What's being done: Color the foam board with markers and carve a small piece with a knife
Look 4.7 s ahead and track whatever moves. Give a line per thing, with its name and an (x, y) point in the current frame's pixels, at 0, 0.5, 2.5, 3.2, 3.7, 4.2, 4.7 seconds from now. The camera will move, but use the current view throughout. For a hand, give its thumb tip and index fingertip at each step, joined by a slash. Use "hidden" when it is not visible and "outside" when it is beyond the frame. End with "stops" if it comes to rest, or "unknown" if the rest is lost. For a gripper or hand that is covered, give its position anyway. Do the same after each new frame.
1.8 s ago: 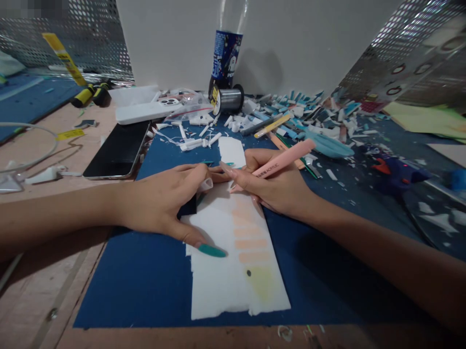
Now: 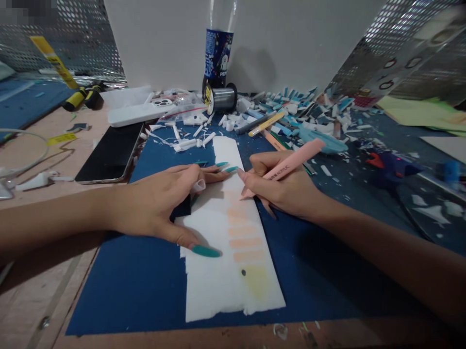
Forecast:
peach marker: (285, 167) (290, 161) (297, 156) (294, 160) (293, 164) (292, 166) (286, 171)
right hand: (241, 175)/(279, 180) (250, 170)/(287, 175) (250, 163)/(291, 171) (254, 168)/(289, 173) (249, 170)/(287, 178) (245, 171)/(286, 180) (239, 178)/(283, 183)

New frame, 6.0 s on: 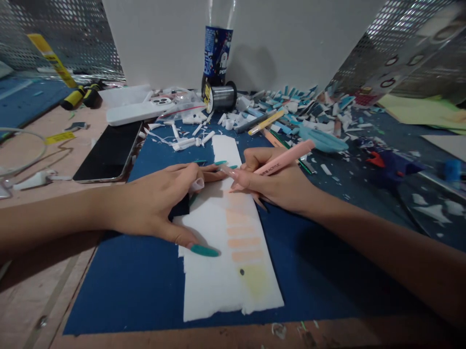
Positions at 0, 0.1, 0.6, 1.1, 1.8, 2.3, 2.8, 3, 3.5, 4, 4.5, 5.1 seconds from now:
peach marker: (277, 165) (279, 163) (278, 168) (280, 169) (284, 166) (292, 167) (293, 160) (293, 157) (291, 156) (299, 154) (291, 157) (294, 158)
right hand: (230, 173)/(268, 180) (231, 175)/(272, 180) (230, 180)/(270, 182) (236, 182)/(275, 184) (242, 176)/(279, 181) (244, 176)/(287, 180) unknown

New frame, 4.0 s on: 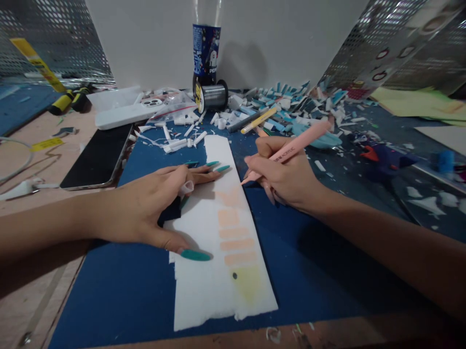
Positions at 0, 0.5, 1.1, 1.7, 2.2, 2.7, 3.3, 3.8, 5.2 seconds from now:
peach marker: (289, 151) (281, 155) (283, 156) (281, 160) (265, 163) (262, 167) (267, 167) (267, 169) (281, 167)
clear cap of peach marker: (188, 187) (187, 187) (188, 187) (188, 186) (185, 177) stops
right hand: (246, 162)/(281, 165) (240, 165)/(275, 170) (239, 165)/(276, 171) (233, 168)/(274, 176) (211, 174)/(254, 181) (213, 175)/(254, 180) (222, 178)/(263, 177) (220, 186)/(263, 180) (235, 177)/(276, 180)

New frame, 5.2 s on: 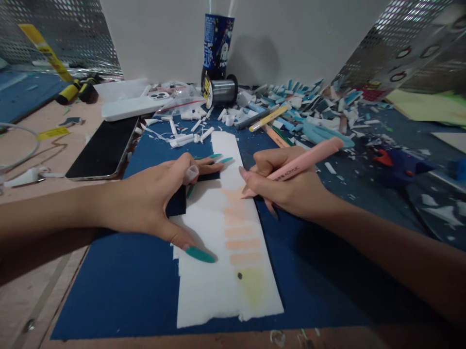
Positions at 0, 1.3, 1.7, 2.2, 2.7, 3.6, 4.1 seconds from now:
peach marker: (295, 167) (300, 157) (299, 160) (299, 167) (298, 170) (291, 177) (303, 157)
left hand: (194, 250)/(189, 189) (189, 248)/(190, 189) (190, 249)/(192, 189) (192, 247)/(194, 189) (193, 251)/(197, 189) (197, 245)/(198, 189) (197, 241)/(194, 189)
right hand: (243, 175)/(289, 180) (244, 168)/(288, 175) (244, 167)/(287, 177) (242, 171)/(286, 182) (244, 171)/(287, 184) (235, 177)/(281, 188) (242, 158)/(284, 176)

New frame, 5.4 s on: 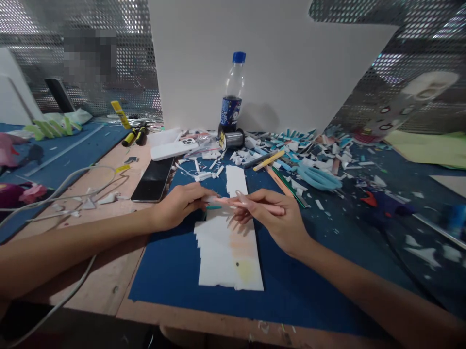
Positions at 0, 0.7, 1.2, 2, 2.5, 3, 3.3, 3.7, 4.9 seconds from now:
peach marker: (253, 206) (234, 227) (228, 215) (296, 150) (298, 165) (300, 178) (301, 185) stops
white foam board piece: (229, 241) (229, 241) (229, 241) (239, 213) (255, 178) (265, 224) (267, 222) (254, 221) (231, 220)
yellow marker: (269, 160) (269, 160) (269, 160) (269, 160) (277, 156) (285, 151) (290, 148) (314, 141) (298, 269)
clear cap of peach marker: (214, 201) (213, 222) (203, 210) (288, 135) hidden hidden hidden hidden hidden
left hand: (204, 198)/(216, 198) (207, 222)/(207, 228) (213, 232)/(214, 206) (207, 238)/(223, 209) (181, 199)/(205, 177) (199, 208)/(221, 201) (200, 206)/(223, 199) (197, 200)/(222, 197) (199, 230)/(202, 230)
right hand: (244, 203)/(237, 203) (233, 235)/(240, 231) (236, 224)/(239, 220) (299, 155)/(295, 163) (276, 163)/(279, 152) unknown

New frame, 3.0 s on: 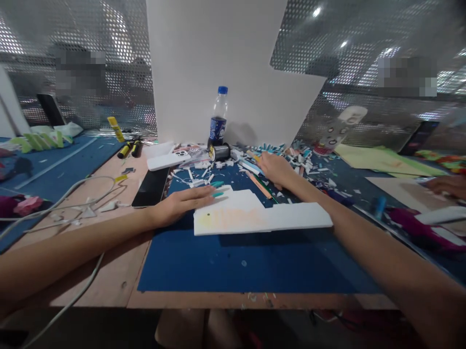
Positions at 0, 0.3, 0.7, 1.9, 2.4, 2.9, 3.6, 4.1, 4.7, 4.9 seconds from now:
white foam board piece: (249, 214) (251, 214) (241, 216) (225, 211) (236, 223) (224, 244) (214, 207) stops
yellow marker: (264, 160) (266, 158) (281, 154) (259, 234) (282, 212) (265, 222) (255, 170) (234, 202) (232, 213) (234, 214)
left hand: (197, 207)/(216, 198) (197, 206)/(216, 199) (194, 202)/(215, 198) (200, 220)/(201, 224) (199, 194)/(199, 201) (204, 208)/(203, 213) (192, 192)/(192, 196) (201, 206)/(199, 213) (202, 197)/(198, 210) (202, 197)/(198, 210)

